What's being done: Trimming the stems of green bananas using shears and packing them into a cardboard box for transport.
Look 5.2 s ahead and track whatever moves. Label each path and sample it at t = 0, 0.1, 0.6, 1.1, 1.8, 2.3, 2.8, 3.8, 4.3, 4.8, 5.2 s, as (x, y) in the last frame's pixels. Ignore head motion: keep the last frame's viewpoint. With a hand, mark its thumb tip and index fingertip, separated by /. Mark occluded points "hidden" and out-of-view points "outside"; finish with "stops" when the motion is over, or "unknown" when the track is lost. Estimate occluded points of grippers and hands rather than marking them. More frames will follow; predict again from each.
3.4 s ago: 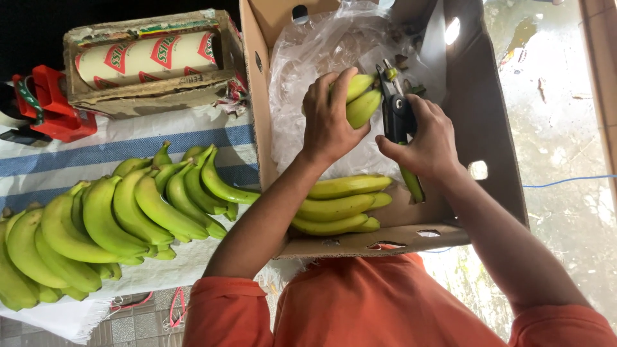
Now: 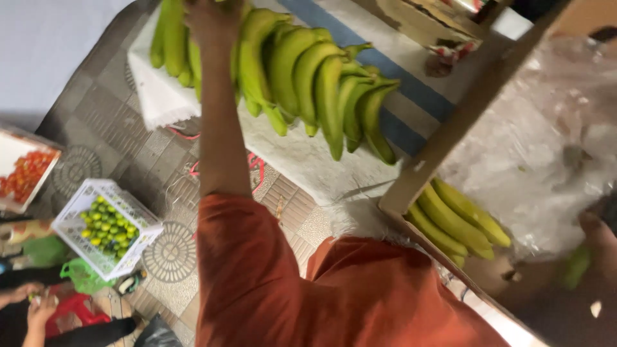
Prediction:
green and black shears: hidden (589, 247) outside outside outside outside outside outside (577, 212) (582, 207) (591, 208)
small green banana bunch: (204, 43) (206, 45) (223, 42) stops
pair of yellow-green bananas: (439, 231) (439, 231) (433, 227) (432, 226) (548, 205) (545, 201) (565, 223) (531, 176) (521, 166) (527, 170) (526, 172)
yellow-green banana bunch with sticker: (468, 214) (468, 214) (467, 216) (468, 218) (569, 209) (577, 207) (598, 228) (557, 175) (542, 173) (547, 175) (546, 176)
left hand: (253, 1)/(208, 0) (285, 4)/outside (417, 208)/(449, 186) (429, 218)/(456, 192) (586, 147)/(570, 155) (567, 171)/(567, 140) (603, 212)/(607, 160) (588, 153)/(581, 113) (570, 153)/(579, 119) (579, 161)/(587, 124) (580, 163)/(590, 126)

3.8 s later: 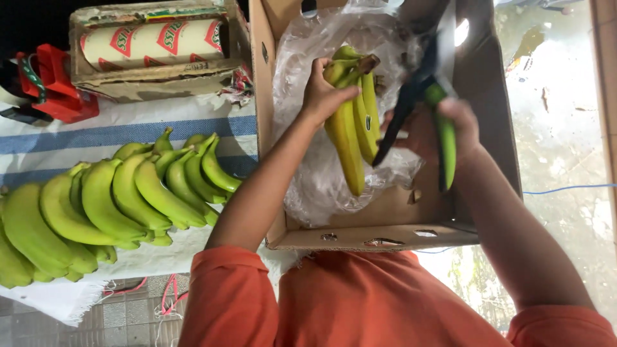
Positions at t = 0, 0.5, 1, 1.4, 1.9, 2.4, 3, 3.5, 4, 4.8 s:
green and black shears: (424, 101) (386, 133) (387, 128) (388, 126) (390, 129) (387, 133) (386, 133) (384, 141) (379, 134) (378, 137)
yellow-green banana bunch with sticker: (364, 114) (359, 118) (362, 117) (363, 118) (359, 120) (358, 122) (359, 124) (352, 124) (348, 114) (352, 117)
left hand: (360, 89)/(337, 66) (356, 94)/(341, 69) (364, 96)/(346, 70) (366, 97)/(350, 69) (359, 98)/(350, 78) (357, 104)/(356, 83) (358, 101)/(349, 90) (344, 102)/(337, 81) (338, 98)/(328, 82) (335, 95)/(324, 81)
right hand: (440, 106)/(400, 92) (386, 140)/(370, 139) (385, 134)/(372, 132) (387, 131)/(371, 126) (393, 135)/(370, 130) (386, 136)/(371, 135) (389, 135)/(372, 133) (372, 137)/(367, 136) (366, 128)/(364, 127) (365, 131)/(364, 125)

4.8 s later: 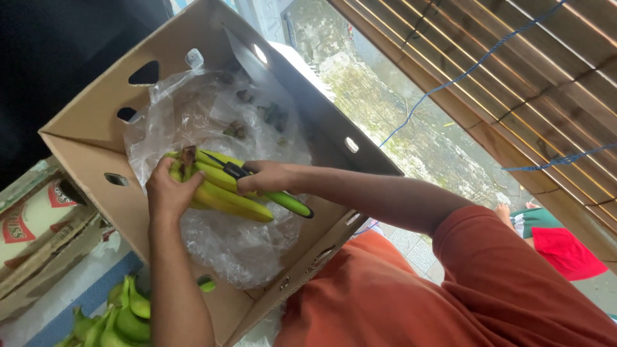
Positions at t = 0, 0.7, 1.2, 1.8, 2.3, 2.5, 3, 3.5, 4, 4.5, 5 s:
green and black shears: (253, 183) (250, 186) (249, 180) (242, 181) (243, 179) (241, 185) (241, 183) (242, 185) (240, 184) (254, 181) (259, 188)
pair of yellow-green bananas: (227, 200) (224, 196) (225, 201) (224, 201) (221, 205) (219, 213) (225, 210) (226, 210) (228, 206) (237, 201) (231, 207)
yellow-green banana bunch with sticker: (229, 175) (230, 177) (232, 181) (229, 182) (226, 184) (223, 190) (226, 189) (230, 191) (237, 189) (243, 186) (238, 186)
left hand: (197, 173)/(180, 169) (208, 168)/(186, 154) (211, 167)/(195, 154) (212, 168)/(198, 158) (211, 167)/(195, 162) (206, 178)/(193, 174) (211, 176)/(200, 176) (213, 177)/(199, 177) (216, 180)/(204, 175) (223, 174)/(205, 162) (213, 178)/(199, 166)
right hand: (231, 192)/(239, 180) (237, 201)/(234, 183) (243, 191)/(239, 184) (239, 189)/(233, 190) (244, 186)/(233, 185) (241, 193)/(234, 192) (240, 183)/(231, 189) (239, 185)/(237, 192) (228, 189)/(232, 190) (233, 184)/(245, 188) (246, 198)/(253, 194)

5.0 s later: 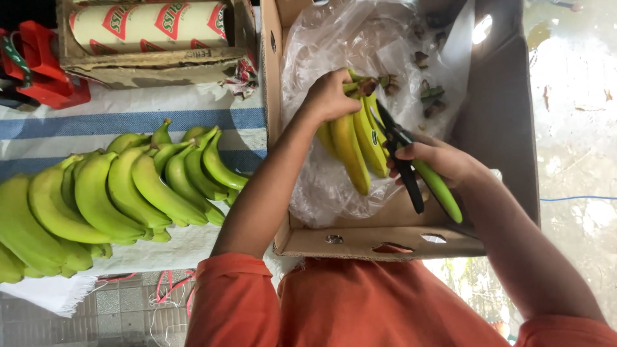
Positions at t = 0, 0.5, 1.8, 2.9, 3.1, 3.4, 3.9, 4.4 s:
green and black shears: (403, 152) (396, 151) (409, 139) (405, 137) (408, 140) (405, 149) (400, 144) (411, 138)
left hand: (359, 110)/(351, 90) (359, 108)/(350, 89) (371, 107)/(370, 81) (372, 108)/(370, 84) (370, 108)/(368, 83) (364, 102)/(361, 81) (365, 103)/(366, 83) (370, 102)/(373, 82)
right hand: (389, 153)/(387, 152) (387, 148)/(383, 145) (401, 133)/(389, 138) (400, 129)/(389, 136) (402, 131)/(394, 139) (396, 140)/(389, 147) (391, 134)/(385, 140) (403, 133)/(393, 137)

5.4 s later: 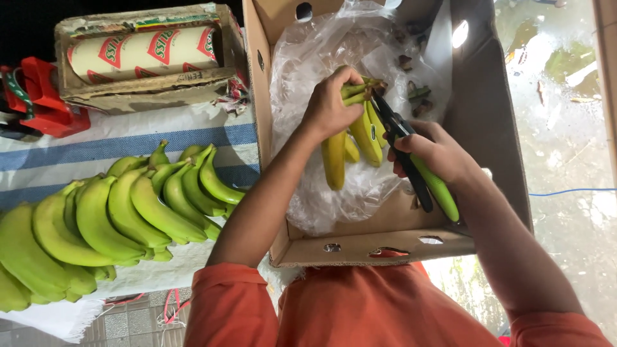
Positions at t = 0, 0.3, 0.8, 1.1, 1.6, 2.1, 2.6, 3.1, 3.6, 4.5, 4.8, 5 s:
green and black shears: (405, 147) (400, 146) (399, 145) (402, 142) (409, 136) (406, 135) (398, 152) (413, 124) (407, 124) (418, 114) stops
pair of yellow-green bananas: (335, 145) (337, 151) (335, 139) (339, 141) (340, 132) (354, 157) (372, 131) (368, 109) (376, 112) (370, 75) stops
yellow-green banana bunch with sticker: (364, 128) (365, 127) (365, 123) (368, 124) (328, 71) stops
left hand: (359, 107)/(362, 89) (355, 105)/(361, 88) (362, 110)/(364, 88) (364, 112)/(364, 87) (354, 106)/(355, 82) (336, 98)/(336, 69) (368, 63)/(361, 81) (368, 79)/(363, 96) (383, 99)/(369, 78) (380, 110)/(338, 51) stops
right hand: (394, 144)/(391, 151) (387, 143)/(383, 148) (392, 138)/(384, 141) (392, 136)/(384, 140) (405, 132)/(394, 130) (405, 125)/(382, 122) (398, 118)/(379, 132) (396, 119)/(383, 109) (384, 139)/(390, 104) (396, 118)/(410, 96) stops

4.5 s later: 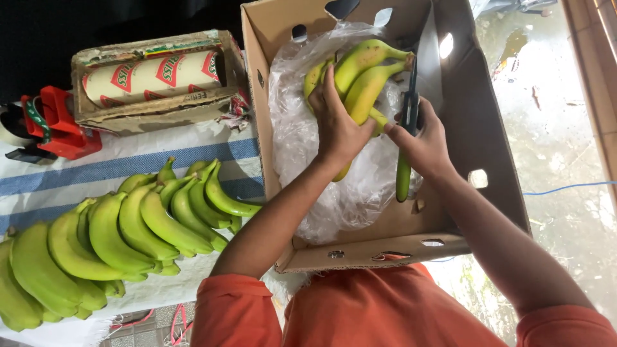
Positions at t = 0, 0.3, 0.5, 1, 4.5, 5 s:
pair of yellow-green bananas: (362, 87) (366, 87) (365, 85) (368, 86) (21, 259) (19, 257)
left hand: (373, 119)/(330, 66) (379, 120)/(332, 68) (376, 118)/(331, 68) (375, 123)/(337, 66) (29, 239)/outside (20, 238)/outside

